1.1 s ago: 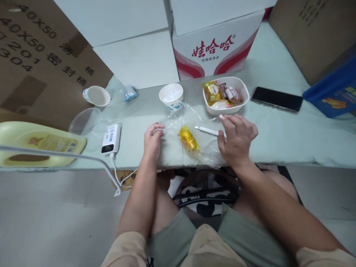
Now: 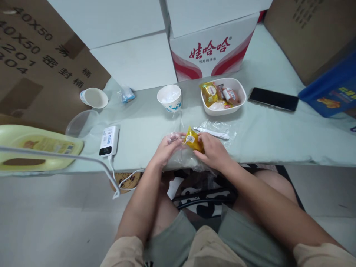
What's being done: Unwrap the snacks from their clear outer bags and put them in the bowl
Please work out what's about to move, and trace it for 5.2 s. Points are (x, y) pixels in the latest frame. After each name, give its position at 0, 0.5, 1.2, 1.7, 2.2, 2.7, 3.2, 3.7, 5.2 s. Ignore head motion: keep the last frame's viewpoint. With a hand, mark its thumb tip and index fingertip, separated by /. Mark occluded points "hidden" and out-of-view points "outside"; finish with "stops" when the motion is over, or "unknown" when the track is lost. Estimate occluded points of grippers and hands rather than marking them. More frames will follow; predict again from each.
yellow snack packet: (194, 140) (220, 122) (219, 101) (224, 101) stops
clear plastic wrap: (197, 145) (191, 141) (182, 140) (184, 141) (178, 140) (188, 135) (187, 140) (186, 139) (181, 167)
left hand: (184, 140)/(180, 142) (167, 128)/(166, 130) (161, 128)/(161, 130) (161, 127)/(160, 128) (157, 131)/(156, 135) (168, 147)/(163, 131) (160, 137)/(159, 137) (162, 131)/(161, 134) (158, 142)/(165, 139)
right hand: (195, 150)/(196, 143) (222, 130)/(221, 117) (229, 109)/(224, 106) (209, 150)/(205, 133) (189, 162)/(187, 152) (217, 139)/(218, 142) (217, 133)/(219, 132) (214, 143)/(214, 133) (183, 162)/(185, 165)

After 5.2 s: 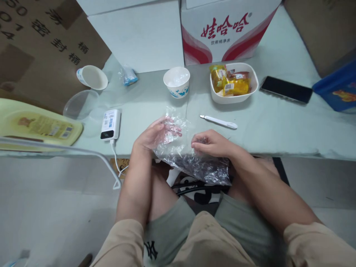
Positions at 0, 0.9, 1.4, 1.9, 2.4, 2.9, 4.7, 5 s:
clear plastic wrap: (188, 152) (195, 138) (191, 137) (196, 127) (194, 136) (199, 134) (188, 92) (180, 75)
left hand: (166, 124)/(171, 123) (183, 131)/(178, 113) (184, 133)/(181, 134) (184, 127)/(183, 124) (184, 135)/(183, 130) (192, 122)/(190, 123) (186, 95)/(186, 86) (171, 73)/(173, 64)
right hand: (191, 146)/(192, 150) (207, 128)/(211, 116) (201, 141)/(203, 131) (216, 122)/(218, 115) (204, 131)/(205, 129) (208, 128)/(208, 128) (219, 119)/(214, 113) (214, 121)/(210, 120)

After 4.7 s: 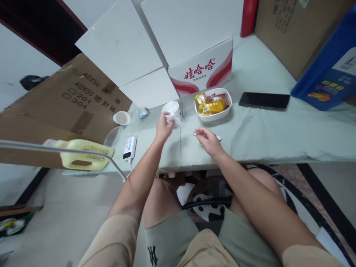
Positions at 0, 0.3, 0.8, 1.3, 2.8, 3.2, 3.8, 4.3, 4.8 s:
clear plastic wrap: (175, 119) (172, 108) (173, 109) (173, 110) hidden hidden hidden hidden hidden
blue snack packet: (143, 113) (143, 113) (143, 113) (143, 113) (151, 121) (165, 129) (178, 140) (183, 137) (188, 138)
clear plastic wrap: (142, 112) (142, 112) (142, 112) (142, 112) (151, 120) (165, 128) (177, 139) (182, 136) (187, 137)
white utility knife: (207, 136) (207, 136) (207, 136) (207, 136) (207, 136) (203, 136) (205, 129) (200, 131) (194, 136)
left hand: (174, 122)/(173, 116) (165, 108)/(166, 102) (170, 115)/(174, 114) (174, 114)/(176, 113) (156, 124)/(155, 122) (167, 133)/(163, 126) (170, 141)/(166, 136) (187, 143)/(178, 129) (193, 145)/(175, 126)
right hand: (195, 136)/(194, 132) (193, 138)/(192, 137) (189, 141)/(187, 143) (185, 143)/(183, 146) (186, 150)/(183, 153) (205, 137)/(201, 136) (206, 133)/(204, 131) (202, 134)/(201, 133) (197, 139)/(194, 138)

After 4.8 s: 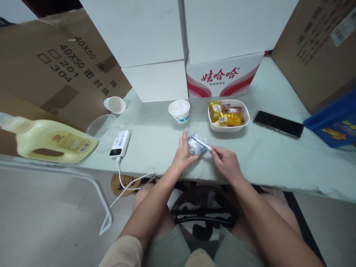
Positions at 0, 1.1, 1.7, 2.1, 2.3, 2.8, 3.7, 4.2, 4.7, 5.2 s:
blue snack packet: (196, 145) (198, 148) (194, 147) (195, 150) (195, 152) (207, 151) (261, 99) (245, 110) stops
clear plastic wrap: (196, 145) (192, 148) (192, 147) (188, 147) (189, 156) (187, 167) (177, 153) (182, 154) (166, 153) (180, 162)
white utility knife: (205, 145) (229, 149) stops
left hand: (201, 155)/(185, 130) (184, 142)/(184, 142) (173, 143)/(171, 135) (181, 146)/(180, 157) (188, 154)/(185, 160) (180, 146)/(191, 152) (167, 138)/(167, 140) (170, 138)/(168, 140) (150, 143)/(152, 146) (154, 141)/(165, 150)
right hand: (211, 150)/(205, 148) (206, 156)/(201, 145) (218, 150)/(220, 138) (198, 170)/(192, 173) (187, 185)/(180, 182) (199, 157)/(205, 145) (251, 102)/(265, 97) (242, 109)/(248, 107) (244, 106)/(253, 98) (190, 152)/(198, 136)

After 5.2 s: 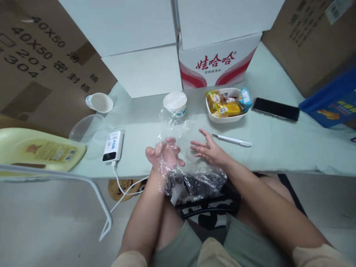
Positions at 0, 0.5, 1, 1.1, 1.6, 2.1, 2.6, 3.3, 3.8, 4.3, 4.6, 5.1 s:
clear plastic wrap: (186, 159) (196, 146) (193, 149) (194, 149) (194, 154) (192, 151) (194, 170) (193, 147) (194, 153) (191, 157) (194, 154) (199, 146)
left hand: (154, 140)/(167, 148) (173, 138)/(171, 140) (168, 145)/(164, 133) (171, 150)/(169, 139) (166, 150)/(161, 151) (166, 138)/(161, 129) (177, 147)/(178, 130) (187, 147)/(184, 137) (186, 148)/(186, 139) (180, 144)/(181, 141) (180, 145)/(178, 139) (186, 142)/(182, 139)
right hand: (195, 148)/(199, 130) (223, 136)/(228, 122) (219, 140)/(225, 122) (219, 141)/(220, 127) (225, 145)/(226, 146) (222, 143)/(219, 136) (194, 166)/(192, 162) (207, 141)/(204, 133) (207, 143)/(207, 132) (214, 149)/(206, 148) (203, 149)/(204, 137) (211, 141)/(216, 125)

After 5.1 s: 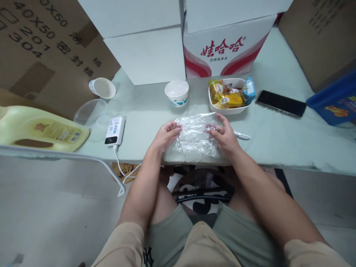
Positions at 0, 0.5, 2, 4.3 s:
clear plastic wrap: (195, 135) (194, 131) (194, 126) (179, 90)
left hand: (183, 130)/(179, 128) (183, 130)/(181, 126) (191, 137)/(187, 122) (183, 89)/(183, 87)
right hand: (207, 130)/(215, 116) (205, 130)/(209, 129) (202, 136)/(205, 137) (193, 131)/(188, 132)

